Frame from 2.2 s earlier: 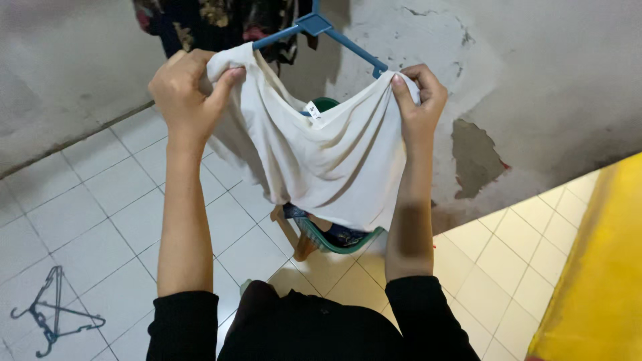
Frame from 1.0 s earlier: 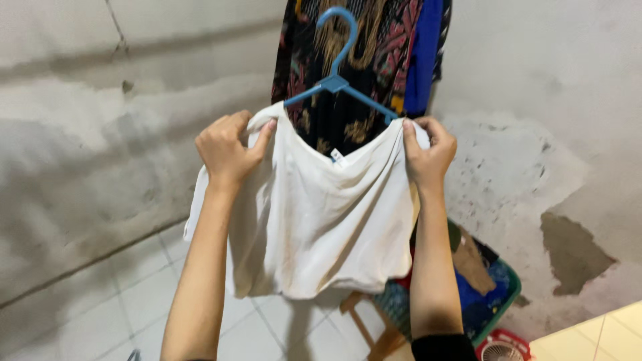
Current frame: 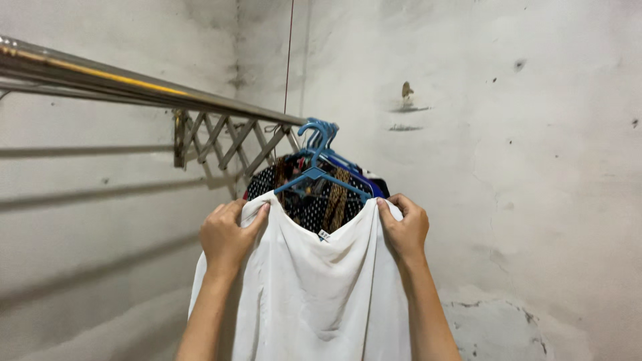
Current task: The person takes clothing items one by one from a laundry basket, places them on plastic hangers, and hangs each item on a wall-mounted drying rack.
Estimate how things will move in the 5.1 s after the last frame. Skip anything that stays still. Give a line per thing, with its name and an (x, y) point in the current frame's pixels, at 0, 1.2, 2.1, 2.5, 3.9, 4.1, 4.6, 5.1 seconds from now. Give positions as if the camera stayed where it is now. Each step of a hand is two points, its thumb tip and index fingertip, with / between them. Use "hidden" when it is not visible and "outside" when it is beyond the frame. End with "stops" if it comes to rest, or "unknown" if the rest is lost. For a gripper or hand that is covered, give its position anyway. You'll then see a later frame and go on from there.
white blouse: (311, 291) (276, 203) (296, 208) stops
blue plastic hanger: (314, 173) (295, 132) (280, 129) stops
left hand: (265, 207)/(247, 204) (259, 162)/(256, 151) (222, 187)/(221, 174) (166, 198)/(166, 185) outside outside outside outside
right hand: (379, 198)/(385, 204) (342, 156)/(351, 163) (262, 185)/(268, 169) (211, 189)/(217, 171) outside outside outside (35, 202)/(31, 184)

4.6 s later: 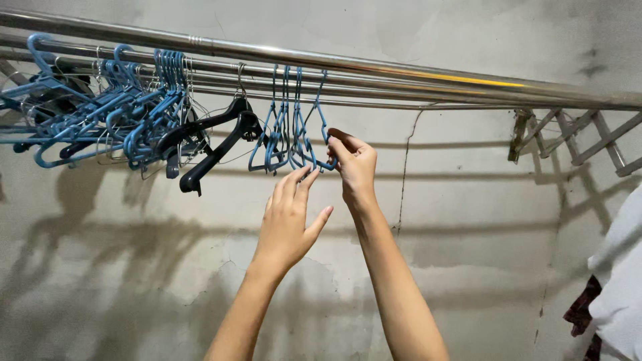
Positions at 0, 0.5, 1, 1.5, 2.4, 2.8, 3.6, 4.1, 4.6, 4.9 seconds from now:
blue plastic hanger: (317, 115) (328, 153) (380, 252) outside outside outside outside outside hidden hidden
left hand: (329, 208)/(313, 169) (329, 216)/(321, 191) (363, 261)/(353, 230) (499, 355)/(489, 332) outside outside outside outside outside outside
right hand: (332, 139)/(330, 131) (347, 194)/(346, 180) (443, 313)/(435, 300) outside unknown

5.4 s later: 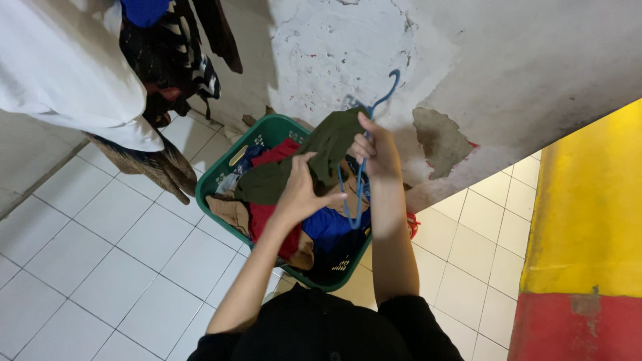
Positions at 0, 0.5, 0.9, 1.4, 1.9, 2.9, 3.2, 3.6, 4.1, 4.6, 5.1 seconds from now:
olive green shirt: (311, 155) (320, 164) (341, 191) (321, 150) (328, 141) (282, 155) (295, 171) (302, 182) (291, 191) (304, 185) (281, 178)
blue plastic hanger: (361, 135) (384, 157) (354, 134) (371, 133) (418, 101) (336, 145) (339, 127) (349, 148) (369, 149) (348, 124) (331, 146)
left hand: (340, 187)/(312, 154) (287, 149)/(285, 154) (341, 170)/(337, 150) (288, 114)/(283, 113) (282, 102)/(271, 94) (268, 116)/(261, 105) (292, 157)/(262, 127) (261, 148)/(256, 142) (264, 132)/(258, 130) (303, 118)/(306, 119) (250, 95)/(246, 96)
right hand: (364, 116)/(368, 127) (388, 134)/(388, 142) (351, 163)/(354, 145) (387, 151)/(384, 138) (424, 116)/(419, 118) (320, 163)/(327, 152) (328, 154)/(329, 149) (339, 162)/(355, 165) (387, 148)/(380, 149) (375, 163)/(369, 163) (354, 159)/(350, 155)

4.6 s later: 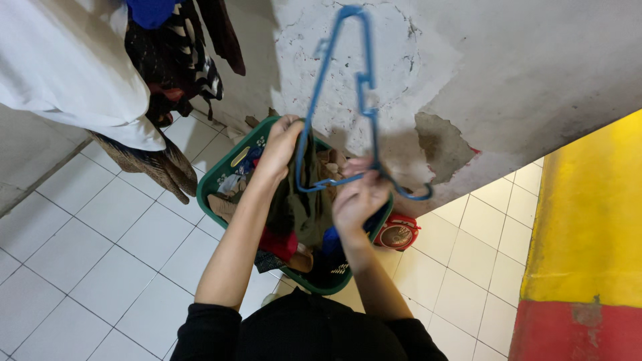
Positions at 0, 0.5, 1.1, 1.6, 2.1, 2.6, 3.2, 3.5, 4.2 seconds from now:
olive green shirt: (301, 191) (279, 183) (288, 180) (287, 180) (278, 178) (282, 177) (281, 179) (278, 178) (247, 174)
blue plastic hanger: (346, 130) (329, 152) (329, 155) (328, 131) (307, 115) (311, 115) (315, 116) (311, 110) (270, 81)
left hand: (302, 124)/(305, 125) (250, 100)/(246, 100) (263, 106)/(258, 101) (295, 141)/(279, 123) (266, 127)/(254, 121) (269, 130)/(261, 123) (254, 139)/(243, 132) (242, 132)/(234, 127) (183, 127)/(163, 114)
right hand: (372, 170)/(366, 170) (352, 165)/(348, 161) (343, 156)/(341, 158) (334, 132)/(338, 129) (360, 133)/(361, 121) (363, 120)/(362, 112) (369, 132)/(373, 127) (365, 129)/(370, 124) (327, 115)/(338, 111)

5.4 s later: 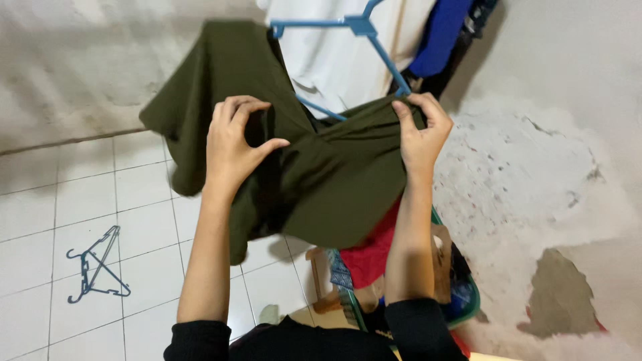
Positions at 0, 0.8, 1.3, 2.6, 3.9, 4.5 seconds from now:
olive green shirt: (296, 165) (234, 143) (197, 98) outside outside outside
blue plastic hanger: (353, 35) (222, 26) outside outside outside outside
left hand: (284, 141)/(263, 108) (225, 55)/(206, 54) outside outside outside outside
right hand: (395, 101)/(406, 100) (335, 95)/(344, 95) (337, 38)/(350, 38) outside outside outside

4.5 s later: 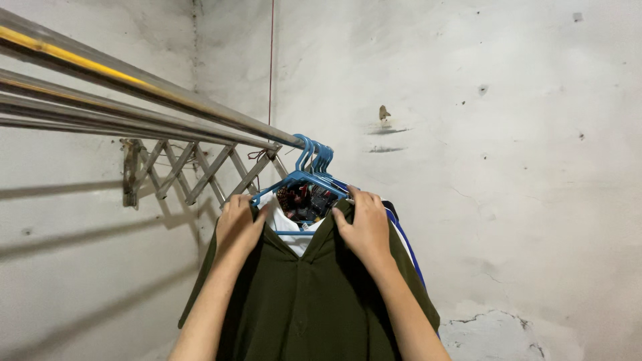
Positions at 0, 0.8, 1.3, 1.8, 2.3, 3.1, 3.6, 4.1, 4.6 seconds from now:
olive green shirt: (306, 296) (337, 317) stops
blue plastic hanger: (299, 180) (318, 201) (318, 201) (318, 201) (318, 201) (318, 201) (318, 201) (318, 201) hidden
left hand: (267, 207)/(249, 198) (173, 258)/(159, 243) outside outside outside outside outside outside outside
right hand: (335, 209)/(350, 187) (182, 271)/(191, 243) (24, 298)/(33, 273) outside outside outside outside outside outside

